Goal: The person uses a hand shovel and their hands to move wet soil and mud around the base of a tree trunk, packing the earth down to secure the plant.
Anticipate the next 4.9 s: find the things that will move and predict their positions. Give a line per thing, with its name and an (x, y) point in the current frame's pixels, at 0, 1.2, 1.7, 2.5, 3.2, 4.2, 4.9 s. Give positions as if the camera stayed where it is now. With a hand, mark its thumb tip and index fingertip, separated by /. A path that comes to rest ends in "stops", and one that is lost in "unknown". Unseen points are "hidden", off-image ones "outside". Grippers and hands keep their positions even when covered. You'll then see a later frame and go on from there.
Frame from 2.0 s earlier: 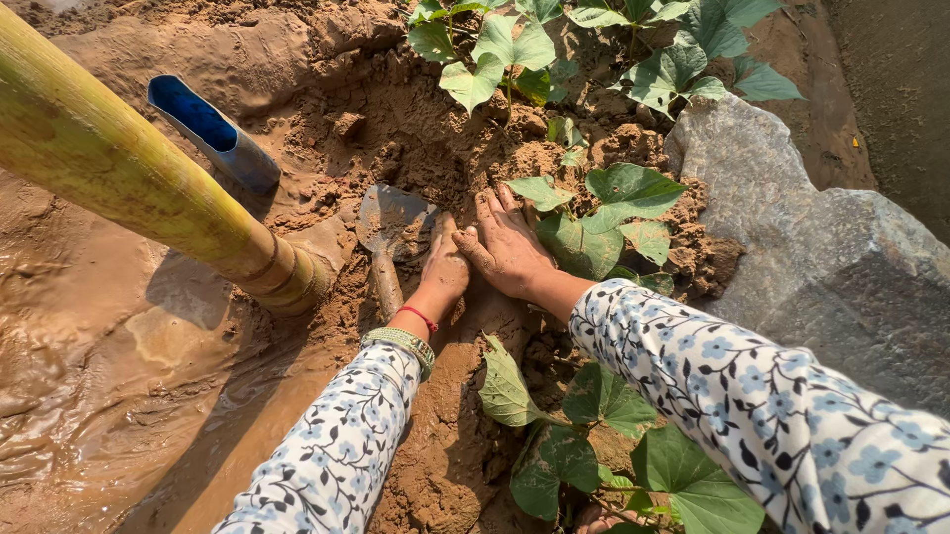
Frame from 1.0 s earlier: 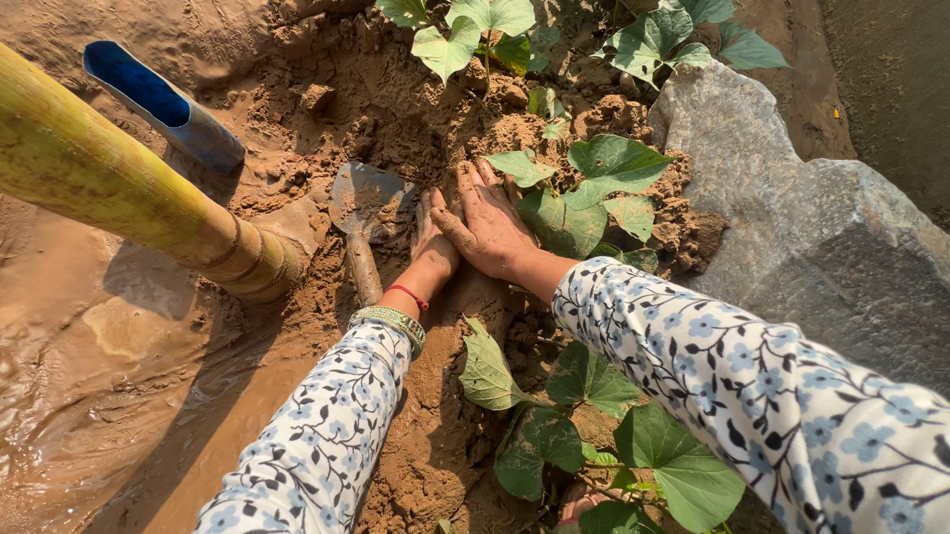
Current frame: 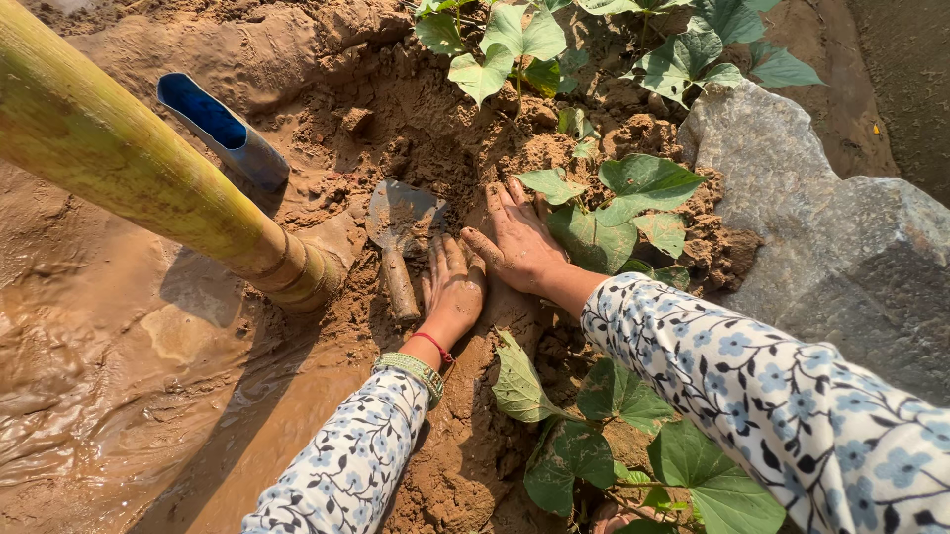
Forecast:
left hand: (476, 265)/(442, 239) (518, 235)/(502, 193) (506, 266)/(489, 235) (486, 336)/(456, 300) (486, 289)/(462, 263) (407, 404)/(382, 360) (430, 396)/(430, 357)
right hand: (464, 234)/(492, 183) (471, 225)/(508, 171) (468, 233)/(498, 178) (470, 228)/(497, 179) (464, 253)/(480, 214) (442, 340)/(441, 316) (405, 366)/(423, 319)

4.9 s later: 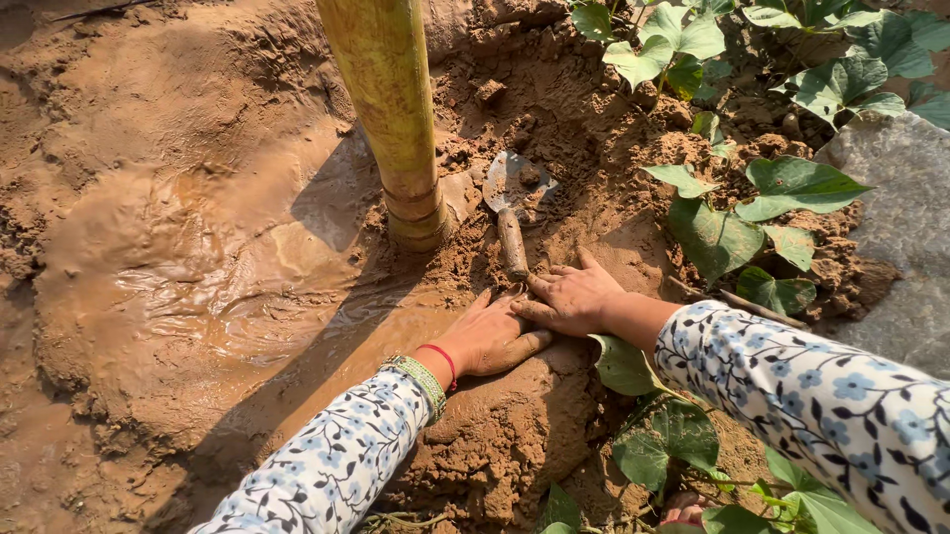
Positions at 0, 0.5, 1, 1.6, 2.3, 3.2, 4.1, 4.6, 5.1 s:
left hand: (544, 340)/(539, 312) (434, 342)/(426, 306) (494, 372)/(468, 335) (419, 332)/(394, 298) (460, 387)/(453, 349) (501, 333)/(499, 306) (523, 322)/(513, 290) (453, 407)/(463, 352) (430, 341)/(408, 316)
right hand: (522, 312)/(534, 280) (459, 343)/(475, 302) (476, 345)/(462, 320) (460, 351)/(473, 308) (461, 344)/(473, 304) (473, 308)/(485, 275) (491, 303)/(478, 274) (467, 344)/(475, 317) (464, 358)/(464, 319)

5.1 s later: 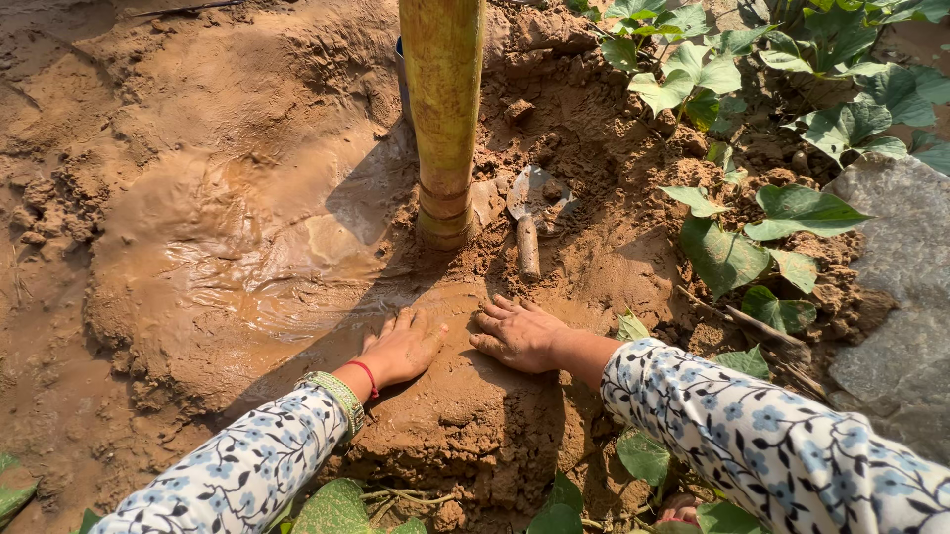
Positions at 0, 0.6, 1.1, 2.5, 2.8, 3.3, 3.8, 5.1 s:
left hand: (443, 329)/(422, 308) (462, 330)/(443, 296) (481, 316)/(468, 284) (542, 284)/(513, 299) (516, 297)/(491, 276) (493, 323)/(475, 285) (489, 341)/(468, 299) (482, 342)/(474, 302)
right hand: (474, 345)/(476, 312) (467, 337)/(478, 311) (484, 337)/(498, 298) (502, 349)/(530, 296) (503, 351)/(527, 295) (501, 337)/(519, 290) (498, 332)/(513, 302) (490, 334)/(501, 305)

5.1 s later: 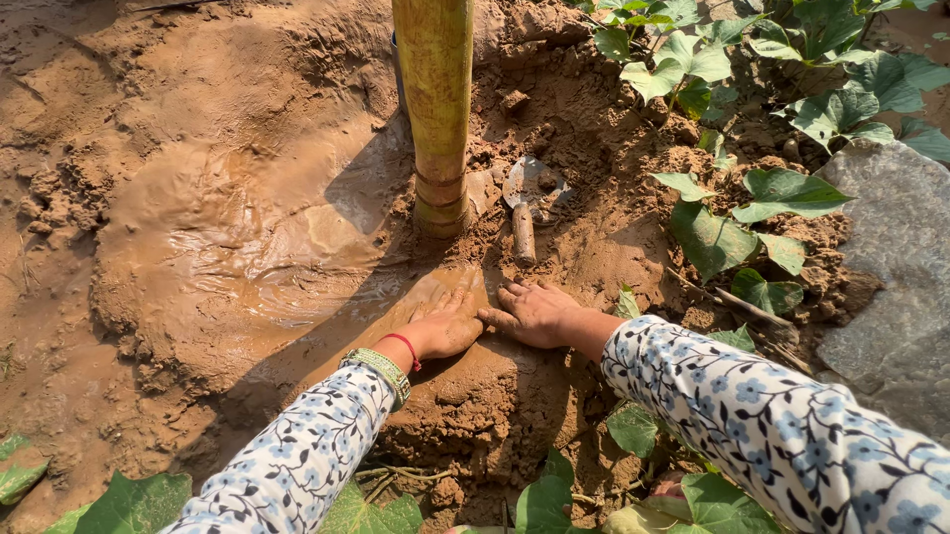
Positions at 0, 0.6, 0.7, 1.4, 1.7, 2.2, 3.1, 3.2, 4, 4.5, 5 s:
metal hand trowel with wooden handle: (525, 202) (525, 202) (525, 202) (525, 202) (525, 200) (529, 200) (532, 194) (532, 193) (590, 172) (556, 189) (594, 192)
left hand: (478, 327)/(471, 289) (480, 314)/(463, 274) (479, 309)/(461, 278) (485, 281)/(475, 276) (511, 248)/(506, 258) (538, 220)/(544, 226) (540, 198)/(537, 207) (538, 198)/(529, 207) (577, 235)/(564, 195) (538, 225)/(549, 232) (580, 206)/(575, 219)
right hand: (485, 319)/(497, 291) (477, 324)/(494, 288) (479, 324)/(493, 292) (486, 314)/(491, 291) (507, 269)/(517, 269) (544, 238)/(547, 230) (571, 217)/(569, 215) (571, 220)/(568, 216) (605, 215)/(643, 169) (601, 207)/(622, 167) (597, 180)/(638, 149)

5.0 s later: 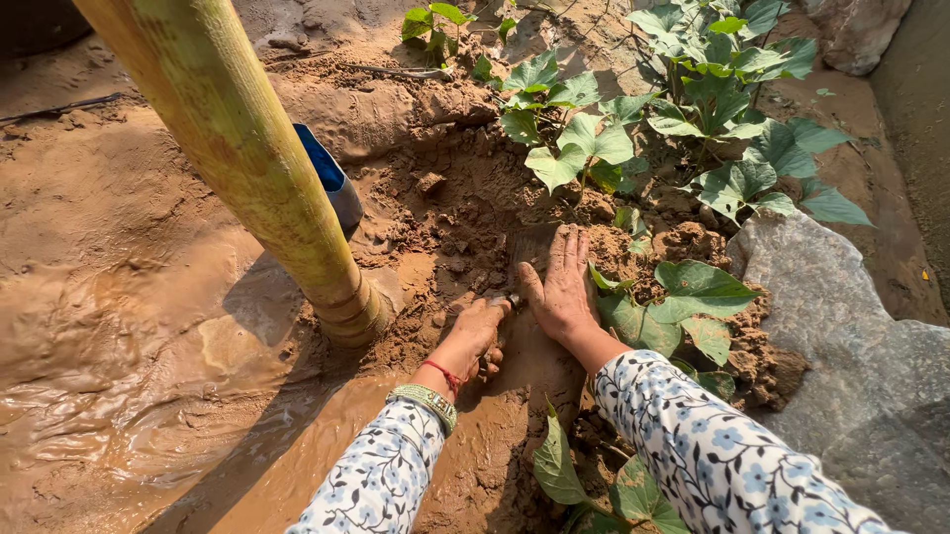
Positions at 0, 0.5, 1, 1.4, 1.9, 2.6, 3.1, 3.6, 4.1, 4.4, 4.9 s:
metal hand trowel with wooden handle: (518, 285) (504, 267) (516, 292) (488, 267) (501, 267) (514, 284) (516, 297) (518, 302) (510, 332) (507, 352) (492, 370)
left hand: (506, 296)/(504, 306) (479, 285)/(478, 286) (509, 320)/(495, 290) (489, 291)/(484, 278) (501, 291)/(499, 280) (513, 315)/(517, 302) (512, 314)/(515, 308) (499, 311)/(509, 298) (496, 330)/(502, 325) (492, 361)/(500, 350) (483, 371)/(479, 373)
right hand: (522, 268)/(562, 229) (525, 271)/(573, 229) (526, 272)/(570, 232) (529, 271)/(569, 233) (530, 271)/(574, 233) (520, 271)/(562, 233) (520, 278)/(562, 235) (522, 282)/(566, 239) (526, 299)/(566, 255) (534, 307)/(577, 270) (518, 326)/(566, 282)

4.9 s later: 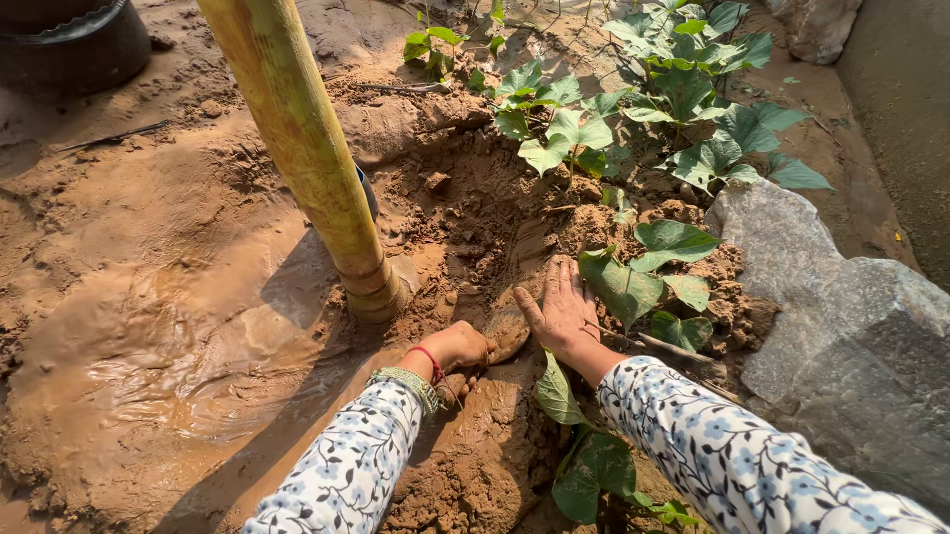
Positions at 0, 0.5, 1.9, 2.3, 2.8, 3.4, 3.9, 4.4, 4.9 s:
metal hand trowel with wooden handle: (499, 338) (461, 374) (353, 416) (304, 435) (264, 411) (289, 373) (329, 367) (351, 354) (352, 329)
left hand: (492, 343)/(490, 347) (425, 385)/(426, 382) (324, 411)/(322, 416) (267, 444)/(257, 450) (231, 424)/(222, 428) (260, 405)/(257, 405) (326, 403)/(297, 387) (303, 377)/(326, 335) (337, 350)/(319, 316)
right hand: (518, 294)/(558, 256) (481, 312)/(519, 266) (396, 399)/(418, 353) (379, 397)/(401, 349) (357, 427)/(380, 371) (364, 437)/(392, 389) (398, 393)/(420, 347) (407, 400)/(427, 365) (409, 391)/(427, 364)

